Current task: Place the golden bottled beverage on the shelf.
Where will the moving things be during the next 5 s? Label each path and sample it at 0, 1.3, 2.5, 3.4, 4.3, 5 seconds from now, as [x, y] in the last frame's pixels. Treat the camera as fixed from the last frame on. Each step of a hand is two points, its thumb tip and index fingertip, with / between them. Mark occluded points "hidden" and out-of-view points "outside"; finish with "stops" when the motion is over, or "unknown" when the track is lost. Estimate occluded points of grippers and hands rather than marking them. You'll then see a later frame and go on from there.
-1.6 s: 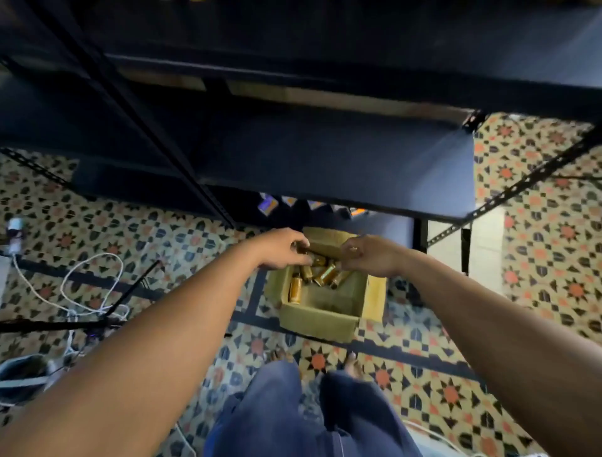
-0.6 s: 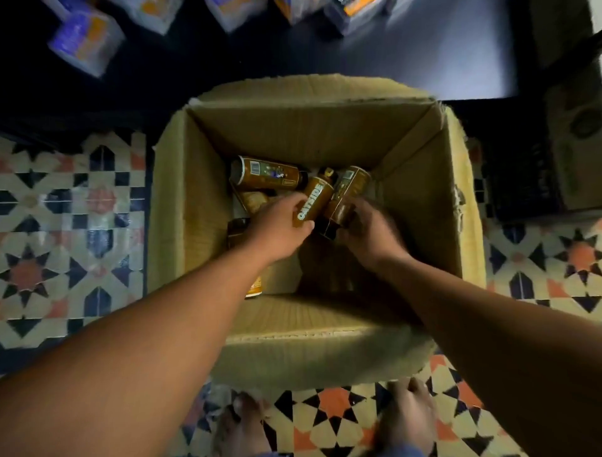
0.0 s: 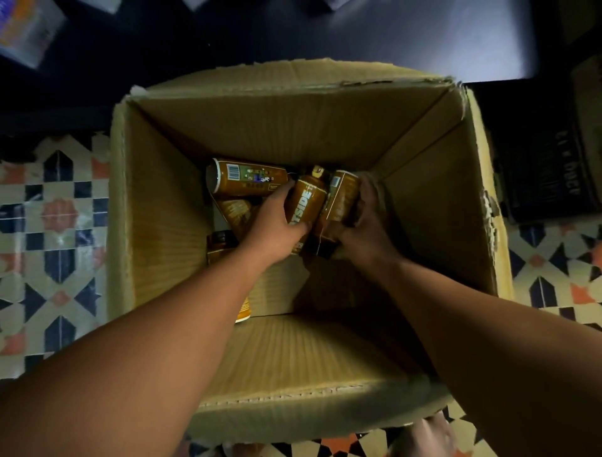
golden Oatside bottle: [305, 207] [273, 235] hidden hidden hidden hidden
golden Oatside bottle: [337, 207] [353, 215] hidden hidden hidden hidden
left hand: [311, 224]/[299, 180] [297, 235]/[272, 176] unknown
right hand: [322, 223]/[358, 171] [345, 221]/[378, 197] unknown

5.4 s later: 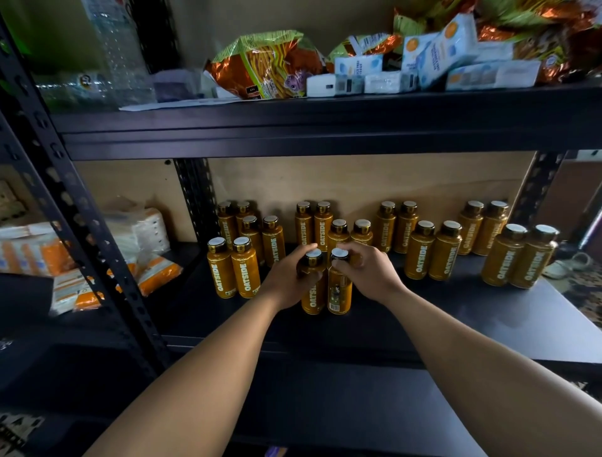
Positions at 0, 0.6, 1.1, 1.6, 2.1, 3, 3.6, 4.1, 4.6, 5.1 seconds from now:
left hand: [320, 271]/[316, 241] [320, 269]/[318, 241] [319, 265]/[317, 240] [319, 262]/[318, 239] [321, 260]/[318, 236] [318, 258]/[314, 234] [318, 266]/[299, 237] [322, 323]/[317, 329] outside outside
right hand: [333, 260]/[337, 243] [337, 258]/[340, 242] [331, 262]/[347, 248] [339, 258]/[341, 239] [337, 256]/[341, 238] [334, 256]/[339, 235] [336, 265]/[352, 233] [351, 329]/[356, 325] outside outside

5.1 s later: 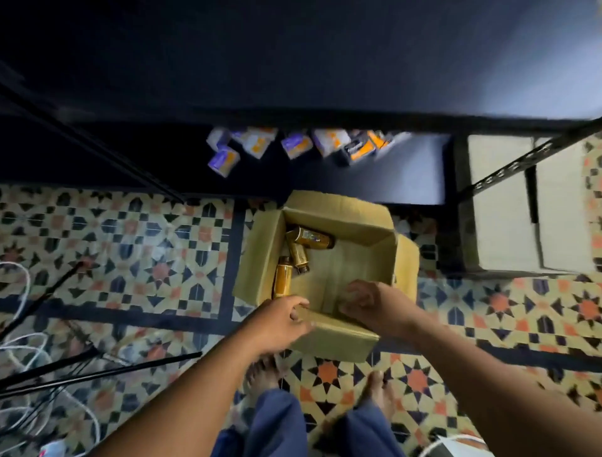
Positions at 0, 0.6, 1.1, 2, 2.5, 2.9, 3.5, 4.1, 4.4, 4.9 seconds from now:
golden Oatside bottle: [298, 255] [298, 248] [303, 249] [311, 254] [320, 259] [318, 254] [439, 134] hidden hidden hidden
golden Oatside bottle: [310, 237] [310, 237] [323, 248] [347, 260] [348, 261] [351, 266] [558, 152] hidden hidden hidden
left hand: [316, 321]/[310, 297] [309, 258]/[303, 247] [316, 268]/[309, 249] [315, 277]/[325, 261] [331, 268]/[327, 253] [328, 257]/[320, 244] [501, 119]/[442, 75] unknown
right hand: [340, 308]/[340, 297] [323, 252]/[332, 233] [326, 259]/[335, 248] [347, 263]/[359, 257] [348, 265]/[360, 257] [351, 269]/[363, 255] [474, 180]/[521, 102] unknown

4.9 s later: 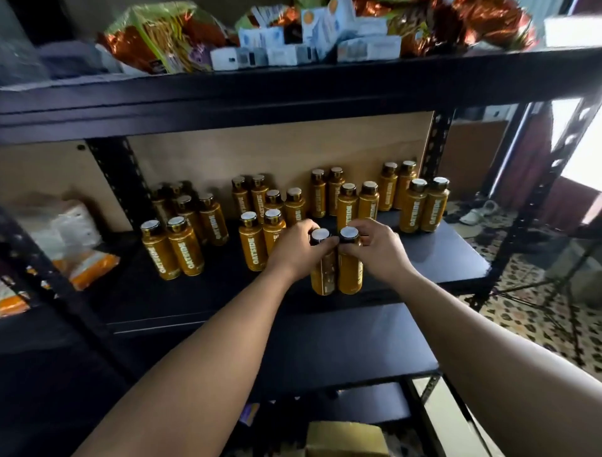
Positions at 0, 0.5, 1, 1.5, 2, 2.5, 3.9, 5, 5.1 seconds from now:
golden Oatside bottle: [323, 263] [330, 251] [334, 247] [339, 242] [343, 237] stops
golden Oatside bottle: [350, 261] [354, 248] [357, 245] [361, 238] [365, 234] stops
left hand: [338, 236]/[325, 238] [338, 232]/[327, 225] [334, 228]/[330, 211] [346, 222]/[333, 217] [347, 219]/[342, 203] [356, 214]/[339, 200] [344, 214]/[342, 199] [345, 219]/[343, 200] [344, 219]/[341, 200]
right hand: [339, 245]/[346, 225] [344, 234]/[352, 219] [347, 227]/[350, 214] [352, 216]/[358, 211] [360, 213]/[363, 204] stops

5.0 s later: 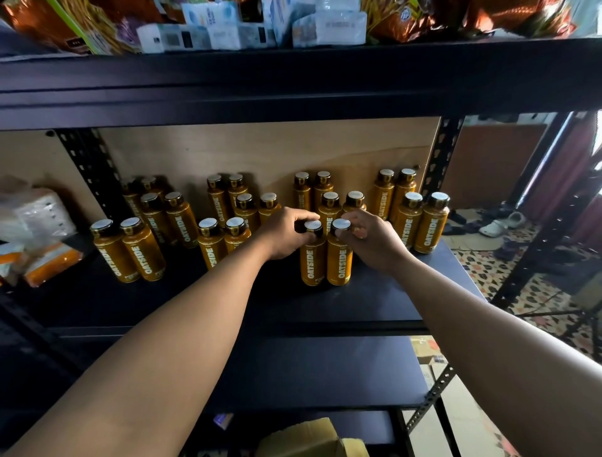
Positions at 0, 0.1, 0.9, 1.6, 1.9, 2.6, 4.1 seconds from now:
golden Oatside bottle: [312, 254] [313, 255] [314, 241] stops
golden Oatside bottle: [340, 253] [339, 253] [342, 235] stops
left hand: [315, 235]/[317, 213] [315, 235]/[316, 212] [299, 337]/[292, 337] outside outside outside outside
right hand: [338, 230]/[342, 216] [338, 230]/[343, 213] [341, 333]/[345, 339] outside outside outside outside

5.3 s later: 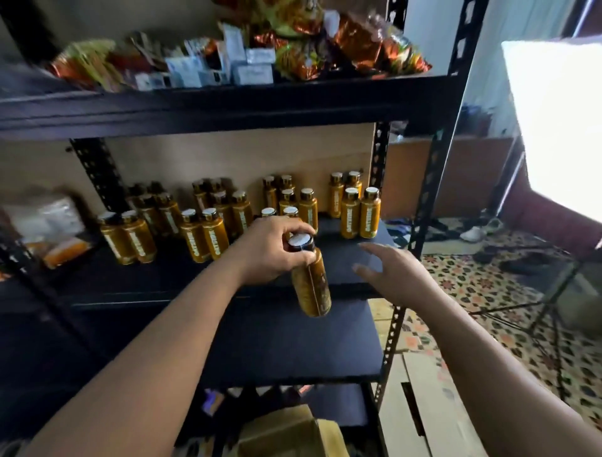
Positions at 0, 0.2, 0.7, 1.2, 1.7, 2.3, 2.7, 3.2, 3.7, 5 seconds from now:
golden Oatside bottle: [309, 277] [316, 266] [314, 255] [322, 246] [327, 243] [344, 236] stops
left hand: [316, 256]/[316, 232] [326, 248]/[328, 228] [320, 240]/[329, 226] [327, 232]/[337, 227] [332, 225]/[334, 211] [347, 218]/[346, 204] [347, 223]/[349, 209] [341, 226]/[347, 211] stops
right hand: [354, 265]/[360, 240] [348, 275]/[354, 256] [350, 286]/[357, 286] [352, 282]/[354, 265] [349, 279]/[353, 261] stops

